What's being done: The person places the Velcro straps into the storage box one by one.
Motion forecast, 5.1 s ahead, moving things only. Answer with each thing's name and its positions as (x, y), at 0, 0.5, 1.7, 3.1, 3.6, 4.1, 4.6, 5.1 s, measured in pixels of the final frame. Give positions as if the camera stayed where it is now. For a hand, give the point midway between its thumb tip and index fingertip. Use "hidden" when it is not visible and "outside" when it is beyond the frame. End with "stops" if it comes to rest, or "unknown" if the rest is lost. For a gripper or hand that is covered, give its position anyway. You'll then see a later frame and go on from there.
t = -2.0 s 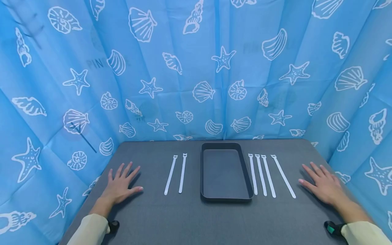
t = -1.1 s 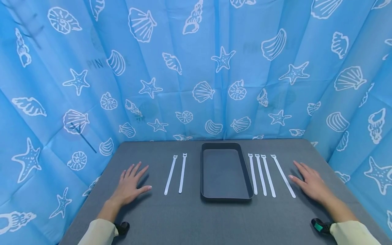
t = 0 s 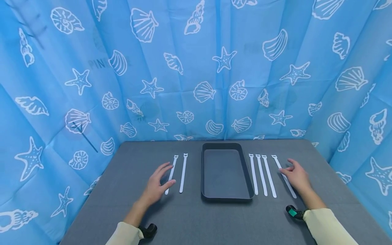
white Velcro strap: (284, 176) (284, 176) (283, 177) (266, 164) (249, 161) (232, 165) (225, 168) (221, 169)
left hand: (178, 174) (187, 175) (205, 173) stops
right hand: (290, 165) (290, 167) (284, 170) (262, 146) (248, 147) (234, 152) (229, 155) (224, 160)

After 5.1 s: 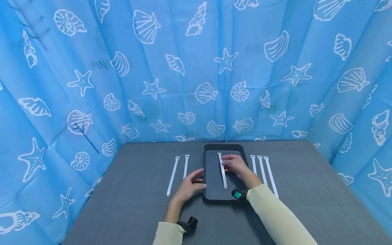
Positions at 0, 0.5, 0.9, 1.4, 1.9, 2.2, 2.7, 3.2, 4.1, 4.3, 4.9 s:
white Velcro strap: (223, 170) (220, 171) (219, 172) (213, 173) (209, 172) stops
right hand: (226, 161) (223, 164) (221, 165) (215, 165) (212, 166) (211, 166) (212, 164) (218, 163) (247, 149) (254, 151) (269, 160)

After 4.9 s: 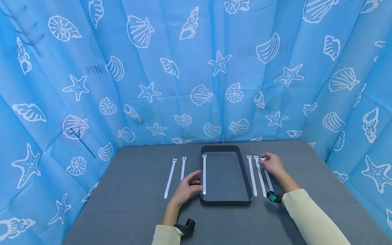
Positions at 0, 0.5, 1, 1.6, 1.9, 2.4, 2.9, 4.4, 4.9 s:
white Velcro strap: (268, 177) (267, 177) (268, 177) (267, 176) (270, 176) (269, 173) (259, 170) (232, 169) (223, 173)
right hand: (265, 160) (269, 164) (272, 164) (272, 163) (273, 162) (269, 157) (258, 152) (227, 155) (224, 155)

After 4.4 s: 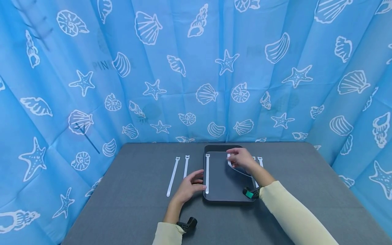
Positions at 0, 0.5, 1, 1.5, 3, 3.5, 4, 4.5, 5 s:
white Velcro strap: (236, 170) (227, 173) (227, 178) (228, 181) (216, 175) stops
right hand: (231, 155) (228, 155) (227, 161) (229, 166) (219, 162) (217, 161) (218, 159) (225, 155) (240, 151)

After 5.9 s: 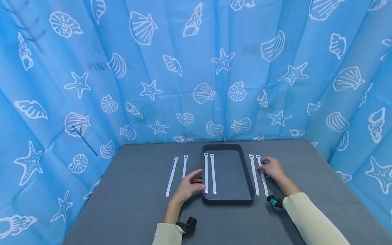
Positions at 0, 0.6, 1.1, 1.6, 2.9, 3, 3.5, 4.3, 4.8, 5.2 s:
white Velcro strap: (263, 176) (263, 176) (263, 177) (265, 177) (237, 165) (236, 165) (230, 172) stops
right hand: (264, 165) (267, 166) (267, 164) (267, 161) (238, 151) (236, 152) (230, 157) (226, 161) (226, 163) (229, 165)

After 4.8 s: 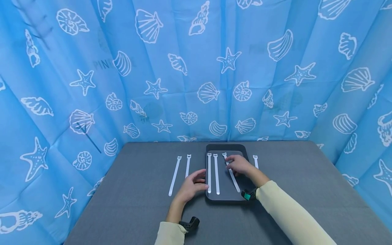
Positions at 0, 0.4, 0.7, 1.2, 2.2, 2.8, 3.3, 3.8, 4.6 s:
white Velcro strap: (232, 173) (233, 174) (233, 175) (233, 175) (223, 174) stops
right hand: (230, 164) (232, 166) (233, 166) (232, 167) (226, 168) (225, 167) (230, 162) (246, 154) (262, 166)

